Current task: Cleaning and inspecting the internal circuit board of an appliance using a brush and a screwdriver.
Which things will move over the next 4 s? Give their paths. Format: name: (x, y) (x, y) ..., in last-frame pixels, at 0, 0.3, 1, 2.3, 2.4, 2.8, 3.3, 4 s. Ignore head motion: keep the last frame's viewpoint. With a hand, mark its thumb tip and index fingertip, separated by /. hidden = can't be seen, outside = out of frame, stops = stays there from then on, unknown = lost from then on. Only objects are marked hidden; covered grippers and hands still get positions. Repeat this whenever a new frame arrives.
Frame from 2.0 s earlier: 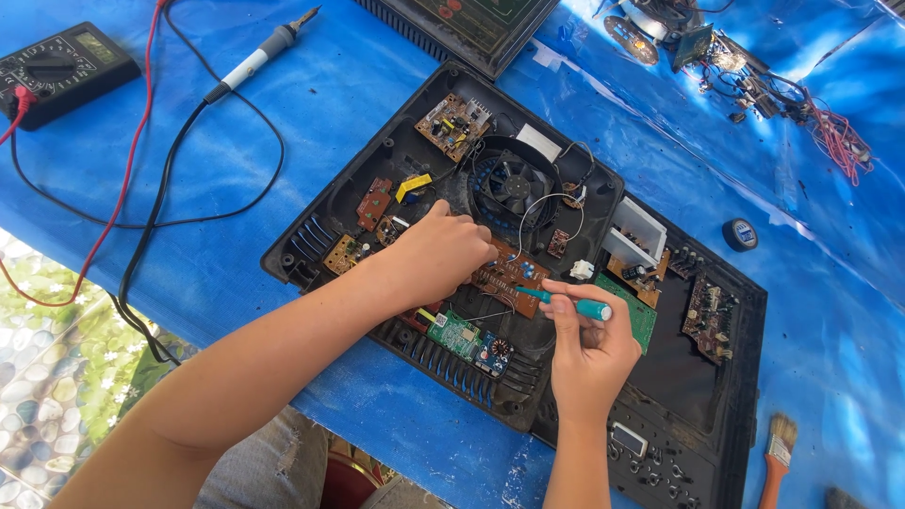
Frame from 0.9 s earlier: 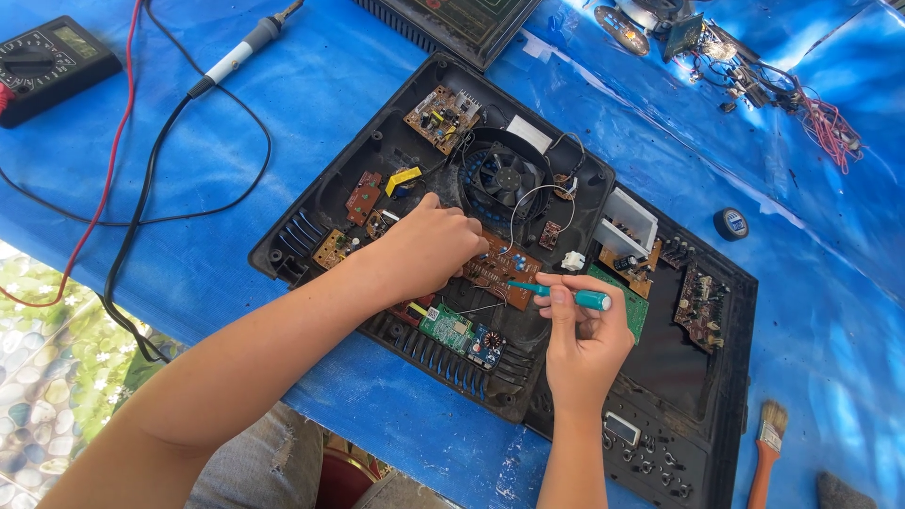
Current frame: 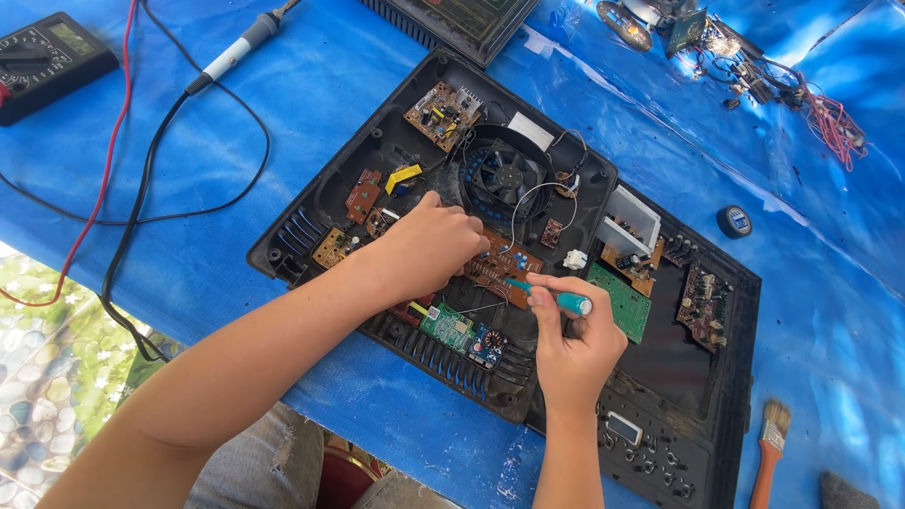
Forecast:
right hand: (540, 285)/(551, 284) (544, 283)/(549, 283) (544, 284)/(553, 282) (567, 289)/(581, 264) (561, 287)/(580, 263) (564, 285)/(574, 272) (553, 284)/(566, 277) (550, 286)/(561, 279)

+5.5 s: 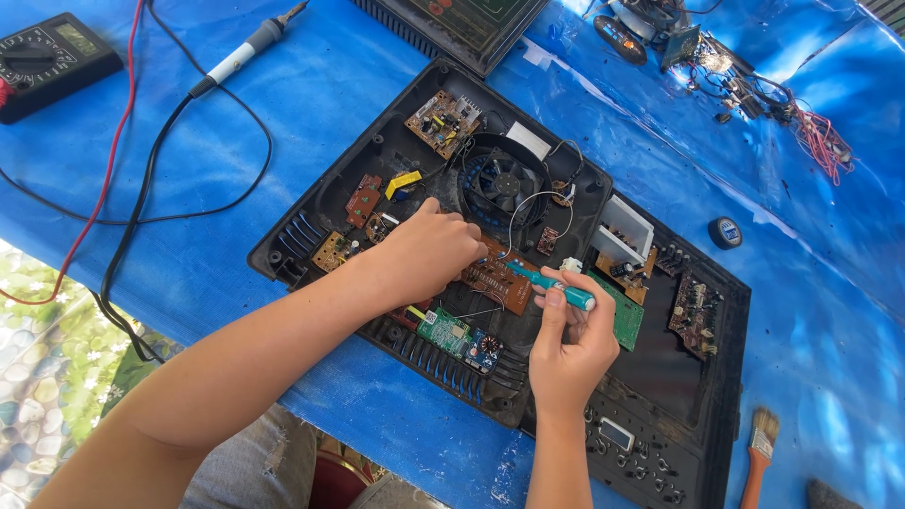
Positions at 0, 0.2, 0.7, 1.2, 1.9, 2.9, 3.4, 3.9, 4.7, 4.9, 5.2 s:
teal screwdriver: (547, 283) (548, 281) (562, 286) (560, 286) (556, 285) (540, 294) (543, 295) (599, 332) (512, 328) (528, 326) (631, 324)
left hand: (449, 274)/(467, 257) (449, 274)/(467, 257) (451, 273)/(464, 257) (452, 273)/(466, 257) (454, 274)/(470, 257) (453, 276)/(461, 261) (453, 273)/(467, 260) (473, 281)/(485, 254) (447, 329)/(464, 304) stops
right hand: (559, 289)/(566, 276) (564, 289)/(567, 277) (579, 289)/(582, 280) (574, 289)/(578, 279) (572, 289)/(576, 279) (550, 296)/(557, 281) (555, 295)/(564, 275) (634, 329)/(668, 313) (523, 328)/(562, 307) (555, 326)/(592, 305) (690, 339)/(721, 320)

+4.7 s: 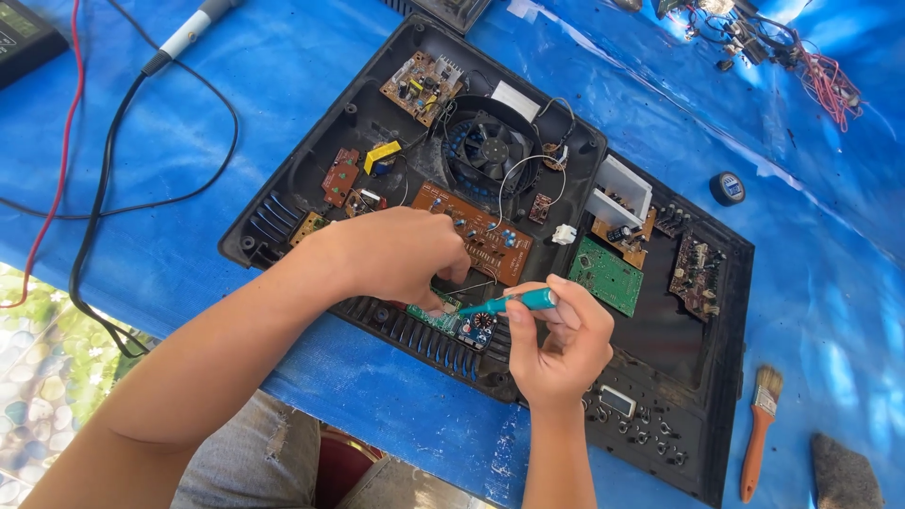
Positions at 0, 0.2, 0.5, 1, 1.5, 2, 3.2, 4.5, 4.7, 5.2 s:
teal screwdriver: (502, 304) (519, 301) (623, 293) (869, 339) (750, 394) stops
orange-handled paintbrush: (759, 428) (759, 428) (759, 428) (759, 428) (759, 428) (876, 419) (535, 199) (584, 196) (561, 236) (577, 249)
left hand: (436, 308)/(454, 281) (432, 304)/(451, 283) (437, 307)/(456, 287) (482, 323)/(449, 278) (478, 302)/(448, 271) (442, 237)/(452, 217) (434, 254)/(439, 204) (441, 252)/(446, 213) stops
right hand: (515, 303)/(555, 279) (548, 300)/(586, 275) (690, 305)/(723, 283) (851, 372)/(851, 396) (764, 410)/(798, 433) (872, 431)/(867, 445) (572, 161)/(559, 175) (661, 237)/(620, 233) (620, 258)/(591, 263) (632, 270)/(603, 270)

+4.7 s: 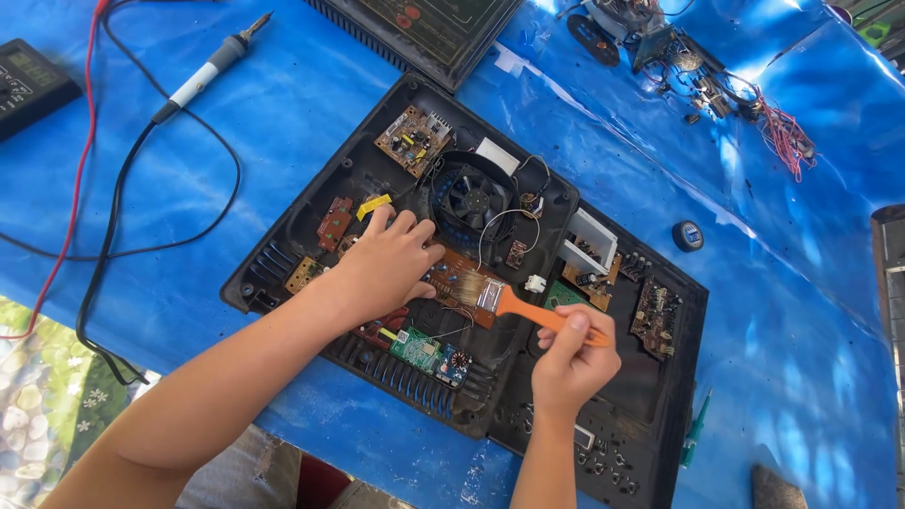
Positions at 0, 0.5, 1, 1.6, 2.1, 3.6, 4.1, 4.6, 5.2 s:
orange-handled paintbrush: (529, 311) (540, 329) (532, 324) (502, 298) (496, 295) (491, 319) (504, 329) (515, 337) (528, 341)
left hand: (431, 292)/(431, 256) (431, 292)/(432, 257) (431, 289)/(433, 256) (432, 290)/(433, 249) (427, 295)/(442, 222) (425, 303)/(437, 228) (432, 299)/(439, 238) (436, 294)/(440, 235) (425, 293)/(428, 245)
right hand: (584, 312)/(560, 312) (593, 325)/(570, 321) (582, 324)/(561, 320) (532, 314)/(523, 303) (533, 308)/(520, 298) (545, 323)/(532, 312) unknown

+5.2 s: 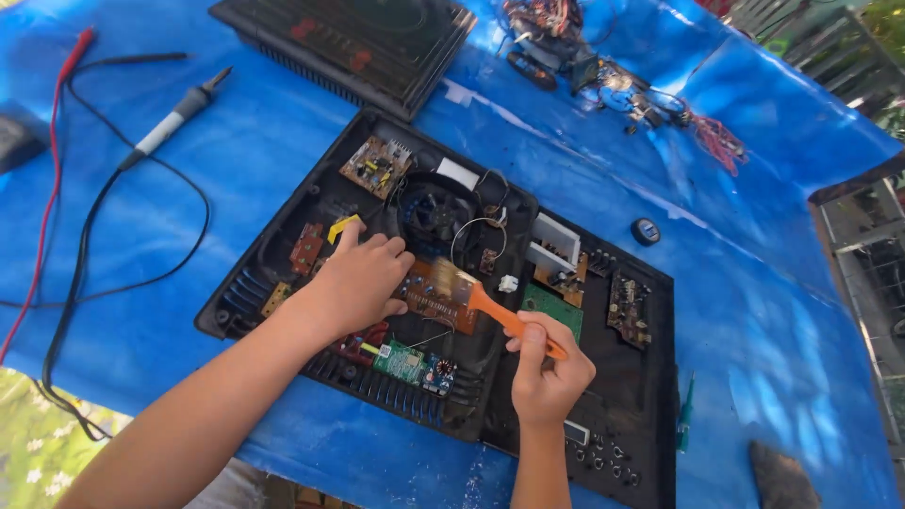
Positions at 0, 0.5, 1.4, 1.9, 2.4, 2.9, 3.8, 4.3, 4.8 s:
orange-handled paintbrush: (498, 311) (513, 322) (482, 308) (497, 307) (498, 313) (488, 310) (502, 313) stops
right hand: (531, 327)/(517, 315) (551, 325)/(534, 319) (513, 319)/(506, 309) (525, 320)/(516, 309) (531, 323)/(520, 314) (516, 320)/(509, 311) (539, 334)/(527, 318) (543, 328)/(524, 322) (535, 322)/(517, 319)

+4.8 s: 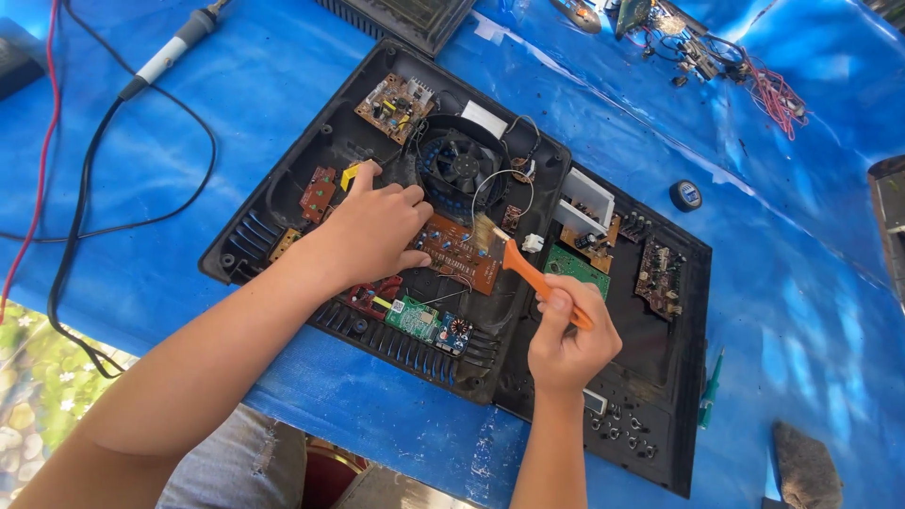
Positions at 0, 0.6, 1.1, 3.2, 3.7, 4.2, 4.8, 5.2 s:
orange-handled paintbrush: (530, 273) (545, 293) (540, 280) hidden hidden (693, 474) (541, 283) (541, 296)
right hand: (560, 282)/(540, 278) (597, 294)/(568, 301) (584, 284)/(559, 287) unknown

